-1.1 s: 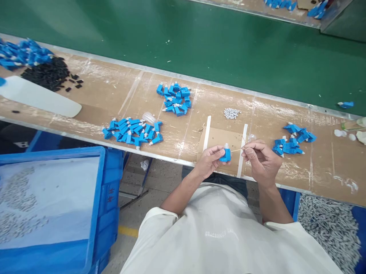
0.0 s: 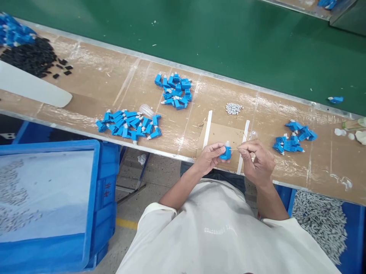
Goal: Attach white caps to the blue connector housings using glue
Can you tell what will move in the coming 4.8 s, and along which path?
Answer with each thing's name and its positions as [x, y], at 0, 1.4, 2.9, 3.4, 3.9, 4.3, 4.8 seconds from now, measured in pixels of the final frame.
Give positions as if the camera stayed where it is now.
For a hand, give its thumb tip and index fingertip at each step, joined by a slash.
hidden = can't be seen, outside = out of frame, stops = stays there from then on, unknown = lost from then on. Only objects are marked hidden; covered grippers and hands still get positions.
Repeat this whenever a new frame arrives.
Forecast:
blue connector housing with white tip: [226, 153] [214, 147] [220, 147] [220, 150] stops
small white cap: hidden [238, 113] [242, 143] [236, 149] [234, 152] [239, 146] [237, 150]
left hand: [227, 148]/[228, 150] [216, 142]/[217, 144] [222, 142]/[223, 144] [221, 146]/[223, 148] [219, 148]/[221, 148] stops
right hand: [241, 149]/[238, 151] [239, 114]/[236, 115] [252, 136]/[249, 137] [243, 146]/[239, 139] [240, 147]/[239, 144] [247, 143]/[242, 144] [242, 145]/[240, 145]

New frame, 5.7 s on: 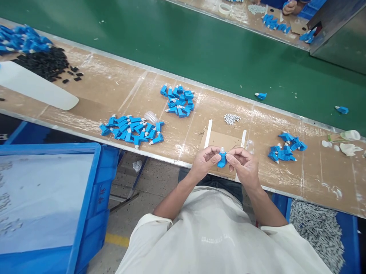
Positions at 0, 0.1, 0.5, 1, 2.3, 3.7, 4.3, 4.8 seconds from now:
blue connector housing with white tip: [261, 96] [261, 96] [261, 96] [261, 96] [243, 88] [281, 132] outside [318, 105]
blue connector housing with white tip: [342, 110] [342, 110] [342, 110] [342, 110] [342, 110] [342, 110] [342, 110] [355, 76]
left hand: [221, 156]/[221, 153] [221, 156]/[221, 152] [222, 155]/[221, 151] [224, 158]/[222, 159] [235, 90]/[236, 84] [262, 138]/[256, 136] [262, 144]/[261, 148] [244, 142]/[244, 144]
right hand: [227, 155]/[226, 157] [226, 155]/[226, 157] [224, 154]/[225, 156] [228, 160]/[224, 152] [268, 168]/[254, 165] [249, 150]/[258, 143] [293, 107]/[298, 102] [288, 114]/[286, 112]

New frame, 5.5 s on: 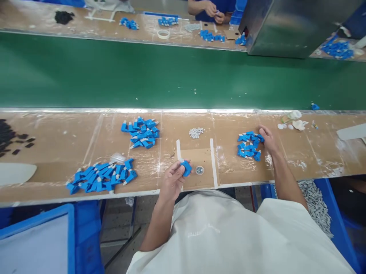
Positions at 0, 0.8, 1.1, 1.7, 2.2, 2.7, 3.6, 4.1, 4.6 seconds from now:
blue connector housing with white tip: [185, 168] [172, 166] [177, 166] [176, 166] [179, 167] [192, 171] [192, 170] [191, 171] [181, 170]
thin wooden glue stick: hidden [207, 147] [202, 163] [199, 164] [201, 163] [199, 167] [197, 166] [196, 166] [202, 164]
left hand: [183, 166]/[186, 161] [170, 165]/[172, 163] [175, 165]/[177, 163] [173, 165]/[175, 163] [176, 164]/[179, 165] [189, 167]/[194, 172] [189, 168]/[194, 171] [189, 168]/[194, 171] [179, 167]/[182, 169]
right hand: [260, 126]/[258, 125] [208, 147]/[210, 150] [200, 164]/[201, 161] [197, 164]/[197, 166] [201, 163]/[204, 165] [205, 165]/[205, 165] [201, 166]/[201, 166] [200, 167]/[198, 167] [203, 166]/[202, 166]

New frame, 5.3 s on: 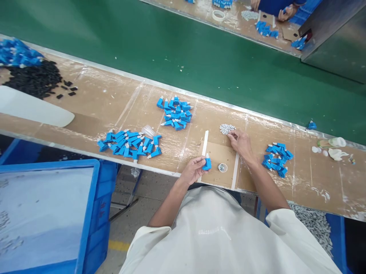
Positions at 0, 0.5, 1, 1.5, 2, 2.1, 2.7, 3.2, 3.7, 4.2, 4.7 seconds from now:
blue connector housing with white tip: [207, 164] [206, 163] [207, 160] [203, 159] [203, 159] [203, 159] [204, 158] [204, 159] [204, 159] [206, 163] [212, 170]
small white cap: hidden [228, 132] [232, 139] [230, 140] [233, 139] [232, 139] [233, 136] [231, 138] [230, 137] [221, 158] [222, 167]
left hand: [206, 161]/[207, 162] [205, 161]/[206, 162] [207, 157]/[205, 158] [204, 155]/[203, 157] [204, 156]/[203, 158] [204, 156]/[203, 158] [204, 155]/[203, 157] [202, 157]/[203, 158] [203, 156]/[203, 157] [205, 160]/[206, 159] [209, 167]/[214, 167]
right hand: [229, 135]/[227, 136] [227, 134]/[229, 137] [233, 138]/[235, 137] [233, 137]/[233, 136] [233, 139]/[233, 138] [233, 139]/[234, 138] [233, 137]/[230, 138] [231, 137]/[232, 136] [230, 138]/[231, 135] [222, 158]/[221, 154] [224, 167]/[223, 163]

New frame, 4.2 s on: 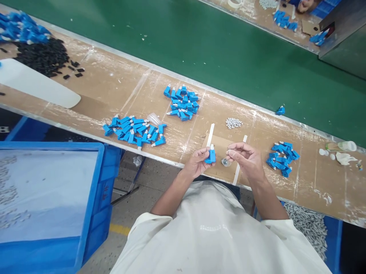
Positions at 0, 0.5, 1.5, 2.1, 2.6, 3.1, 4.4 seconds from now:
blue connector housing with white tip: [211, 156] [218, 163] [218, 159] [219, 162] [219, 161] [221, 161] hidden
small white cap: [228, 151] [229, 160] [229, 158] [225, 159] [222, 158] hidden hidden
left hand: [211, 152]/[211, 152] [216, 159]/[219, 160] [217, 156]/[217, 157] [219, 160]/[220, 158] [219, 159]/[218, 157] [221, 159]/[220, 160] unknown
right hand: [229, 151]/[228, 148] [231, 160]/[230, 156] [233, 157]/[229, 155] [227, 159]/[225, 160] [223, 158]/[222, 159] [226, 160]/[221, 152] [247, 154]/[237, 151]

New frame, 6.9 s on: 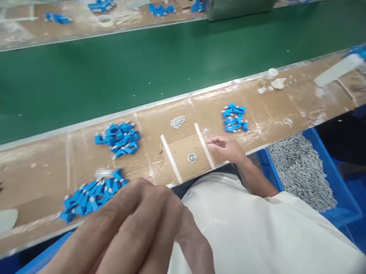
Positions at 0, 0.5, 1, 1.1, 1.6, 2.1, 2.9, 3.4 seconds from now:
blue connector housing with white tip: hidden hidden [91, 218] [132, 180] [168, 159] [180, 159] [178, 162] [178, 163]
thin wooden glue stick: hidden hidden [189, 152] [189, 152] [192, 148] [187, 149] [184, 152] [181, 154]
right hand: [206, 146]/[204, 144] [191, 151]/[190, 147] [185, 153]/[186, 154] [185, 154]/[186, 155] [189, 147]/[190, 148] [191, 143]/[190, 144] [186, 150]/[184, 152] [185, 153]/[180, 157]

